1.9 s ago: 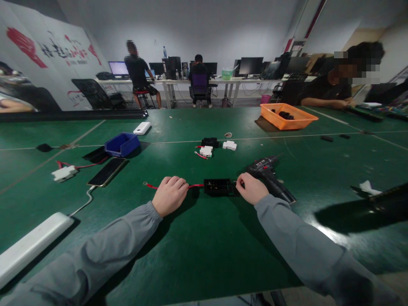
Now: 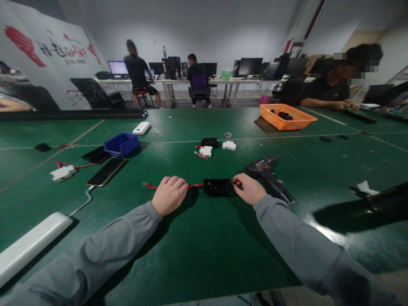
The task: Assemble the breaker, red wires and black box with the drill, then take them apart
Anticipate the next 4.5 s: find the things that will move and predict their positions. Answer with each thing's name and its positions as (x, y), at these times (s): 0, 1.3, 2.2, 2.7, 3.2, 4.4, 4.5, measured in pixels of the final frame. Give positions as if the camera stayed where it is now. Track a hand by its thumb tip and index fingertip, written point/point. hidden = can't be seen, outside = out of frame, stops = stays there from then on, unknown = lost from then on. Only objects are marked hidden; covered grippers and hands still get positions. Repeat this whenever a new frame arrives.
black cordless drill: (267, 174) (267, 174) (267, 174) (267, 174) (267, 174) (278, 173) (283, 168)
right hand: (236, 185)/(234, 183) (228, 178)/(232, 177) (206, 184)/(208, 182) (223, 193)/(221, 177) (225, 192)/(223, 174) (271, 161)/(267, 168) (281, 156)/(262, 166)

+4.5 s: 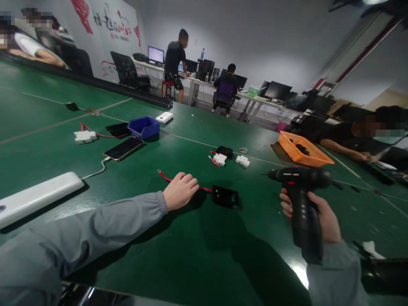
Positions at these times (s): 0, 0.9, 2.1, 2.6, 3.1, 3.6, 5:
black cordless drill: (302, 202) (284, 210) (281, 210) (280, 210) (278, 210) (274, 211) (279, 214)
right hand: (305, 190)/(280, 193) (284, 199)/(258, 207) (279, 198)/(254, 206) (276, 195)/(254, 204) (268, 192)/(253, 204) (264, 191)/(250, 203) (271, 195)/(252, 204)

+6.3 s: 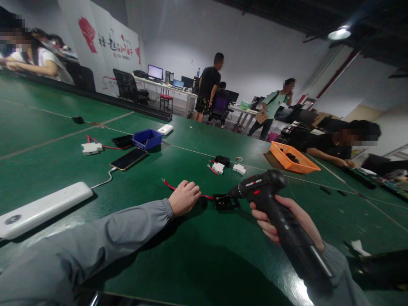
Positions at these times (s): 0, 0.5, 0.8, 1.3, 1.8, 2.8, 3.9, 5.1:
black cordless drill: (276, 212) (275, 212) (275, 212) (275, 212) (276, 213) (262, 203) (264, 208) (264, 208)
right hand: (269, 199)/(255, 205) (270, 198)/(254, 204) (269, 198)/(255, 205) (269, 199)/(254, 204) (270, 199)/(255, 205) (257, 194)/(258, 198) unknown

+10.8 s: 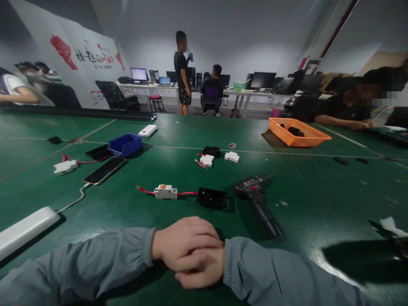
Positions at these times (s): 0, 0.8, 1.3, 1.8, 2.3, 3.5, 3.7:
small black cover piece: hidden hidden hidden (196, 225) hidden (202, 193) (202, 193)
left hand: (206, 259)/(222, 248) (198, 203)/(204, 200) (197, 229)/(198, 227) (196, 233)/(185, 235) (194, 208)/(196, 200) (197, 203)/(203, 193) (198, 202)/(202, 192)
right hand: (180, 280)/(185, 270) (178, 281)/(188, 276) (179, 281)/(186, 276) (179, 280)/(191, 277) stops

